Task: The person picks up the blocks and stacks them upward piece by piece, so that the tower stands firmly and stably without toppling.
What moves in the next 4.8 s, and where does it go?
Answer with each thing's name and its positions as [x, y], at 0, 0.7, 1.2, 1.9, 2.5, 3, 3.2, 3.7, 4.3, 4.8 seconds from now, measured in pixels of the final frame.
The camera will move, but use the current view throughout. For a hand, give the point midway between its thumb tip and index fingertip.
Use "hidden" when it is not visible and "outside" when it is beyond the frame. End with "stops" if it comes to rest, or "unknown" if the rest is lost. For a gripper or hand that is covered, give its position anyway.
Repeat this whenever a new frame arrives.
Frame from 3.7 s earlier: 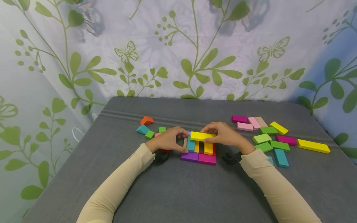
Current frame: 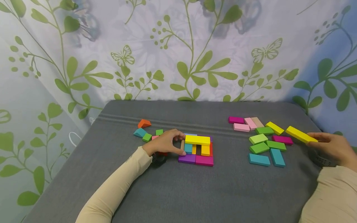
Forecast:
long yellow block: [302, 136] [267, 122] [243, 121] [217, 127] [200, 142] [197, 146] stops
right hand: [314, 138] [275, 126] [253, 124] [226, 129] [209, 144] [206, 150] [205, 150] [209, 146] [210, 146] [216, 138]

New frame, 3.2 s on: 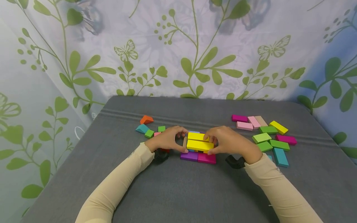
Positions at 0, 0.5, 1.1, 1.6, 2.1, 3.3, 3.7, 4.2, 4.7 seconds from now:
light pink block: [244, 126] [244, 126] [244, 126] [244, 126] [244, 125] [213, 133] [199, 138] stops
left hand: [191, 143] [192, 142] [192, 141] [192, 141] [192, 141] [192, 141] [192, 141] [196, 140] [198, 140]
right hand: [208, 149] [212, 144] [213, 144] [219, 136] [248, 125] [217, 135] [203, 140] [201, 139] [222, 134]

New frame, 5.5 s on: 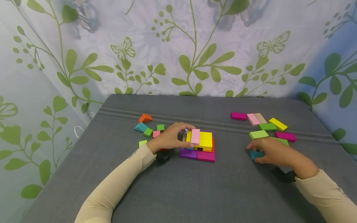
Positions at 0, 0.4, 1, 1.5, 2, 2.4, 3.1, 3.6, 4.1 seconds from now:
teal block: [258, 155] [250, 161] [238, 151] [214, 138] [204, 138] stops
right hand: [253, 156] [247, 155] [242, 152] [218, 140] [208, 138] [208, 138] [238, 137] [261, 140] [268, 145]

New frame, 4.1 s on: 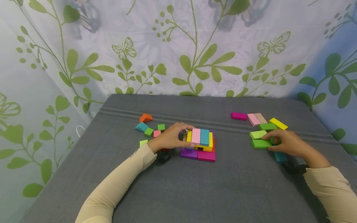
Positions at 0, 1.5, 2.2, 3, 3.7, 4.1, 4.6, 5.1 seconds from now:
green block: [262, 144] [207, 128] [201, 130] stops
light green block: [258, 134] [258, 134] [258, 134] [258, 135] [259, 135] [255, 136] [237, 129] [213, 136]
right hand: [268, 145] [213, 131] [207, 132] [227, 128] [263, 132] [260, 136] [242, 132] [219, 139]

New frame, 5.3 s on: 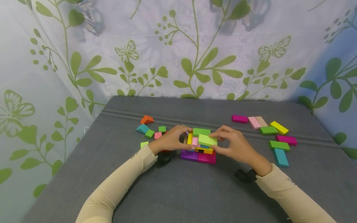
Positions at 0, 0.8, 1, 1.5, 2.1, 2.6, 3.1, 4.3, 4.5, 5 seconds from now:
magenta block: [240, 119] [240, 119] [240, 119] [240, 119] [240, 118] [238, 120] [225, 122] [203, 128] stops
right hand: [214, 144] [209, 144] [209, 140] [212, 138] [239, 119] [244, 122] [232, 124] [211, 129] [218, 129] [255, 134]

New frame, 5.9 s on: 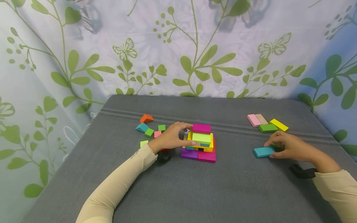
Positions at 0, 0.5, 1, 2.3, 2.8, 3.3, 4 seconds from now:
teal block: [264, 152] [237, 141] [211, 137] [202, 136] stops
right hand: [271, 153] [244, 144] [218, 141] [212, 135] [224, 131] [270, 122] [297, 139]

